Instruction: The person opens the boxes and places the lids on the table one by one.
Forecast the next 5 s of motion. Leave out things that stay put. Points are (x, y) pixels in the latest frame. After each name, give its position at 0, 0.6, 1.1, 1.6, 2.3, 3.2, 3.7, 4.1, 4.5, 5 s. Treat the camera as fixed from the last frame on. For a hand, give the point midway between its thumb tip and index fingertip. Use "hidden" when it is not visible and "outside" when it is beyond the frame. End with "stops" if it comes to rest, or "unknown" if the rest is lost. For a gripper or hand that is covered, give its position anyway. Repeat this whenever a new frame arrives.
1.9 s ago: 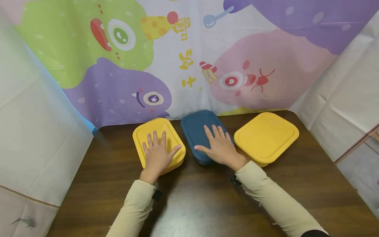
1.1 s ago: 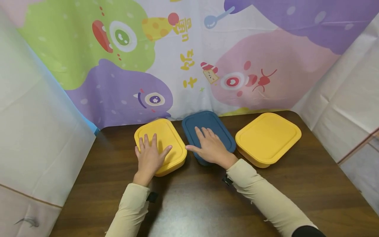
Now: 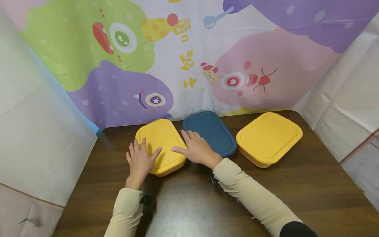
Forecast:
yellow plastic box: (169, 171) (169, 171) (169, 171) (167, 171) (167, 171) (166, 173) (163, 175) (160, 176) (156, 177) (147, 178)
yellow plastic lid: (161, 145) (161, 145) (161, 145) (161, 145) (160, 145) (159, 147) (157, 148) (155, 149) (153, 149) (146, 150)
right hand: (176, 138) (172, 141) (170, 142) (170, 144) (173, 145) (173, 145) (174, 144) (174, 145) (172, 146) (163, 150)

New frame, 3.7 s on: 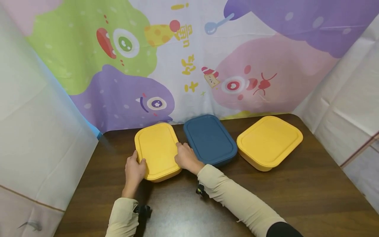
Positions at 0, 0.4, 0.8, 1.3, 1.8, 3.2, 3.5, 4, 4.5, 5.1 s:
yellow plastic box: (164, 178) (162, 179) (158, 180) (148, 181) (142, 181) (141, 180) (140, 180) (142, 180) (145, 179) (150, 178)
yellow plastic lid: (158, 151) (156, 152) (154, 152) (147, 153) (142, 153) stops
left hand: (140, 153) (138, 153) (135, 153) (128, 152) (123, 150) (124, 152) (130, 151) (140, 155) (145, 161) (147, 170)
right hand: (175, 147) (175, 148) (172, 149) (164, 153) (158, 155) (157, 157) stops

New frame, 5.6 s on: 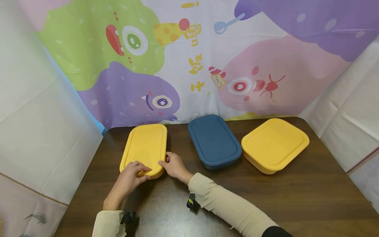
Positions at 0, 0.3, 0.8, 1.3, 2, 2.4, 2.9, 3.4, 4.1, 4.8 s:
yellow plastic box: (153, 176) (153, 176) (153, 176) (152, 176) (152, 177) (153, 176) (153, 176) (153, 175) (154, 167) (152, 156)
yellow plastic lid: (146, 149) (145, 149) (145, 149) (145, 149) (145, 149) (145, 149) (145, 149) (144, 148) (143, 145) (139, 139)
left hand: (150, 172) (150, 172) (151, 172) (151, 171) (151, 171) (153, 172) (152, 171) (149, 169) (148, 163) (138, 159)

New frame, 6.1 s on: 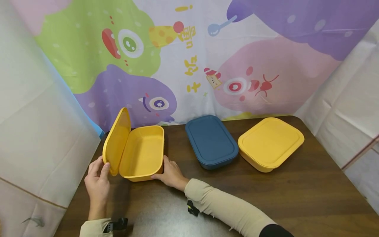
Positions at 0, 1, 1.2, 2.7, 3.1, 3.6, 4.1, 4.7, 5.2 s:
yellow plastic lid: (117, 142) (111, 145) (110, 147) (110, 150) (111, 150) (109, 150) (107, 152) (106, 155) (107, 159)
left hand: (110, 157) (100, 158) (100, 159) (100, 167) (99, 166) (98, 167) (95, 170) (93, 174) (94, 178)

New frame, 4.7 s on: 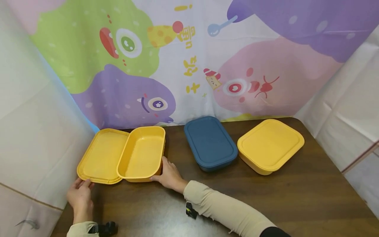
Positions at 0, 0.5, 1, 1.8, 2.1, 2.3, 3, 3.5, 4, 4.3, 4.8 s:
yellow plastic lid: (104, 156) (104, 159) (106, 162) stops
left hand: (90, 175) (91, 179) (92, 184) (92, 185) (91, 183) (91, 180) (104, 161) (116, 153) (131, 147) (139, 145) (148, 141)
right hand: (155, 165) (155, 164) (155, 165) (155, 165) (156, 165) (157, 165) (161, 164) (161, 160) (162, 150) (164, 145) (174, 141)

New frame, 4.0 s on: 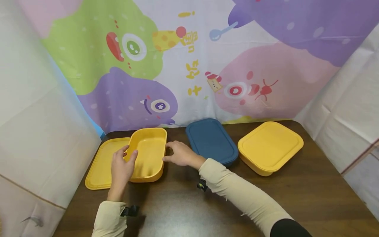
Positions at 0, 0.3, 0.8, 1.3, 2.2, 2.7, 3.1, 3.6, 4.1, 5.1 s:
left hand: (134, 147) (142, 145) (151, 142) (158, 139) (182, 141) (190, 145) (194, 148) (196, 149) stops
right hand: (164, 151) (167, 146) (176, 141) (189, 136) (209, 137) (216, 141) (220, 141) (221, 141) (223, 143) (226, 146)

